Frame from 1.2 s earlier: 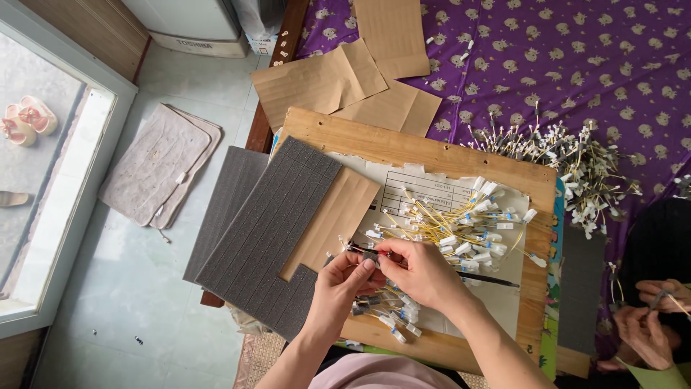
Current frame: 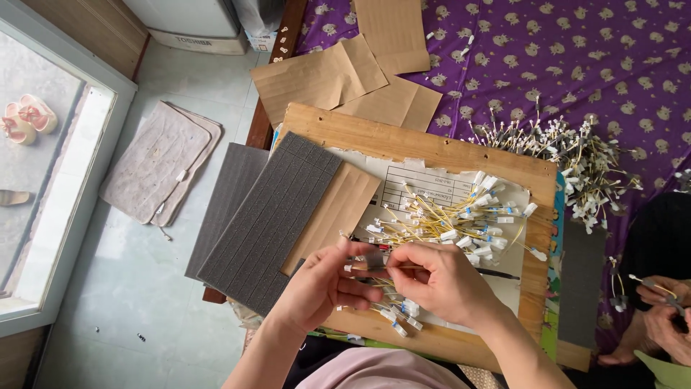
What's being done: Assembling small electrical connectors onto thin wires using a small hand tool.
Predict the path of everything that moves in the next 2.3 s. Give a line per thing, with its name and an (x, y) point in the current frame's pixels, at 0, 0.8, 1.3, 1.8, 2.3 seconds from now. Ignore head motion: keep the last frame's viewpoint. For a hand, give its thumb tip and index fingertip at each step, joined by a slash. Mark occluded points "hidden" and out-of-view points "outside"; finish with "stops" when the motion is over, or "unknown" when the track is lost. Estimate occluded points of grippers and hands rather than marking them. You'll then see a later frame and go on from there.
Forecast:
left hand: (347, 242)/(376, 252) (368, 274)/(370, 239) (375, 280)/(370, 279) (360, 275)/(363, 263) (360, 276)/(365, 268)
right hand: (394, 274)/(391, 275) (394, 275)/(396, 283) (430, 228)/(425, 223) (451, 215)/(443, 207) (427, 226)/(441, 233)

